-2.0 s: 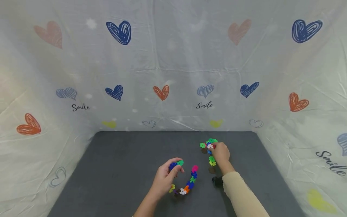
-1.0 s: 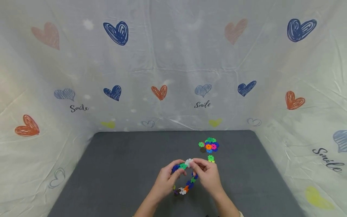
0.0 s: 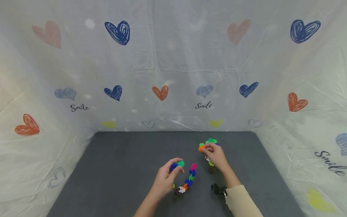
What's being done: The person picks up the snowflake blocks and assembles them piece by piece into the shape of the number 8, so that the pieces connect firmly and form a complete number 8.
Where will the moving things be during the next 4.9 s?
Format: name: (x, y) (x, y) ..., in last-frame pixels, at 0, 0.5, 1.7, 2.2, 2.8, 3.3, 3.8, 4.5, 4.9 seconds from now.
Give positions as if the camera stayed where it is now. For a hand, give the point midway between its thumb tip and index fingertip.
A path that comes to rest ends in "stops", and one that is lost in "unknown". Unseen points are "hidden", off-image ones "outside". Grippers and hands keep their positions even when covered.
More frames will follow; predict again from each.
multicolored snowflake block chain: (183, 178) (185, 180) (184, 180) (186, 183) (188, 183) (191, 188) (191, 185) stops
orange snowflake block: (202, 148) (190, 163) (193, 161) (190, 165) (191, 166) (190, 169) (184, 167) (180, 164) (182, 165)
left hand: (181, 164) (184, 166) (184, 166) (185, 168) (187, 169) (188, 171) (182, 168) (178, 165) (179, 165)
right hand: (201, 150) (189, 163) (191, 160) (189, 162) (191, 163) (189, 166) (207, 150) (211, 158) (211, 159)

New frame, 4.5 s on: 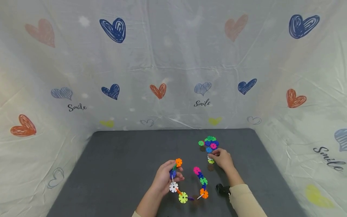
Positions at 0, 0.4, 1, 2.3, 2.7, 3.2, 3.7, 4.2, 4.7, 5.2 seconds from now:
white snowflake block: (209, 157) (209, 156) (189, 164) (183, 163) (182, 166) (183, 168) (185, 165) stops
brown snowflake block: (211, 168) (211, 168) (211, 168) (211, 168) (212, 167) (197, 168) (191, 165) (202, 164) hidden hidden
left hand: (177, 163) (178, 163) (180, 164) (175, 165) (177, 165) (182, 169) (183, 166) (181, 165) stops
right hand: (210, 156) (210, 157) (190, 166) (206, 157) (211, 166) (198, 167) (190, 165) (200, 163) (190, 165) (189, 165)

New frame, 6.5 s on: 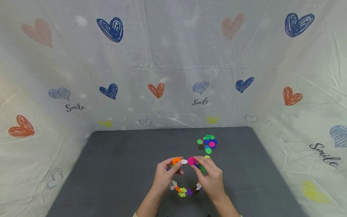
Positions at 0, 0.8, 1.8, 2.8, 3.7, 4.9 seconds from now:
multicolored snowflake block chain: (185, 177) (186, 176) (186, 177) (188, 182) (181, 175) (182, 170)
white snowflake block: (184, 162) (184, 161) (185, 163) (185, 167) (175, 162) (177, 157)
left hand: (182, 161) (182, 161) (183, 163) (185, 166) (172, 172) (172, 168)
right hand: (192, 163) (193, 164) (193, 164) (189, 167) (190, 174) (187, 171)

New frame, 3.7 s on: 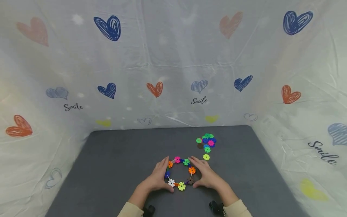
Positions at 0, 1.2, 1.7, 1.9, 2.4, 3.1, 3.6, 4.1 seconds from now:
multicolored snowflake block chain: (180, 174) (181, 169) (181, 169) (181, 169) (180, 167) (181, 161) (173, 155) (175, 156)
white snowflake block: (173, 161) (176, 156) (176, 155) (176, 155) (176, 155) (172, 150) (168, 145) (171, 144)
orange snowflake block: (170, 164) (173, 158) (172, 158) (173, 158) (172, 157) (167, 152) (164, 148) (166, 146)
lime yellow snowflake block: (206, 157) (206, 157) (206, 157) (206, 157) (206, 157) (204, 159) (190, 161) (190, 163)
left hand: (171, 171) (171, 168) (171, 165) (171, 164) (184, 170) (187, 166) stops
right hand: (189, 172) (186, 170) (184, 169) (184, 170) (205, 159) (204, 159) (192, 162) (192, 164)

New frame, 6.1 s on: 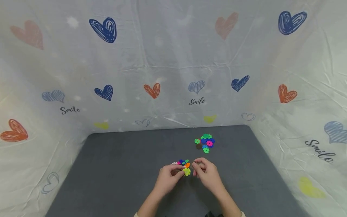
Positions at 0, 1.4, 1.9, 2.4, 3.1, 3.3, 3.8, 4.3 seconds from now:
multicolored snowflake block chain: (181, 166) (170, 155) (163, 167) (164, 168) (163, 167) (163, 167) (163, 168) (162, 171)
white snowflake block: hidden (168, 142) (159, 158) (160, 157) (160, 157) (160, 156) (161, 157) (159, 160)
orange snowflake block: hidden (163, 144) (155, 160) (155, 160) (156, 160) (156, 159) (156, 161) (155, 163)
lime yellow snowflake block: (187, 172) (185, 166) (177, 169) (180, 172) (180, 168) (180, 169) (180, 170) (179, 173)
brown snowflake block: (194, 167) (186, 163) (182, 167) (184, 171) (183, 167) (183, 167) (183, 167) (182, 171)
green snowflake block: (206, 150) (206, 150) (206, 150) (205, 150) (191, 167) (188, 168) (188, 168) (186, 171)
left hand: (184, 170) (181, 164) (175, 169) (181, 170) (182, 167) (183, 166) (183, 168) (182, 171)
right hand: (191, 164) (185, 163) (200, 156) (205, 152) (191, 168) (188, 169) (187, 169) (186, 172)

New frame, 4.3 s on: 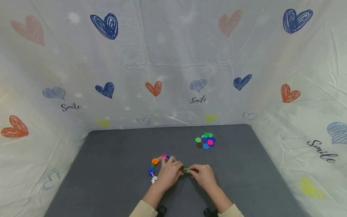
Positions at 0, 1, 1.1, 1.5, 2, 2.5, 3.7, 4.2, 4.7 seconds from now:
multicolored snowflake block chain: (162, 169) (164, 179) (164, 180) (159, 179) (159, 180) (159, 180) (159, 180) (160, 179) (173, 186)
white snowflake block: (159, 159) (152, 170) (151, 171) (147, 176) (149, 175) (149, 174) (148, 172) (149, 173) (161, 189)
orange snowflake block: (155, 162) (149, 174) (148, 175) (145, 180) (147, 180) (147, 179) (146, 178) (146, 177) (162, 195)
lime yellow snowflake block: (179, 172) (172, 167) (173, 168) hidden hidden hidden hidden (175, 172) (180, 169)
brown snowflake block: (183, 169) (175, 162) (175, 164) hidden hidden hidden hidden (179, 169) (180, 164)
green snowflake block: (187, 169) (178, 158) (179, 160) (179, 162) (183, 163) (184, 165) (183, 165) (182, 167) (182, 161)
light blue snowflake block: (205, 146) (205, 148) (205, 149) (191, 161) (187, 163) (187, 165) (186, 167) (187, 166) (186, 158)
left hand: (182, 170) (172, 158) (173, 159) (179, 162) (181, 165) (182, 165) (182, 164) (177, 163) (167, 173)
right hand: (186, 171) (204, 147) (204, 149) (191, 158) (186, 161) (186, 162) (186, 163) (188, 164) (190, 157)

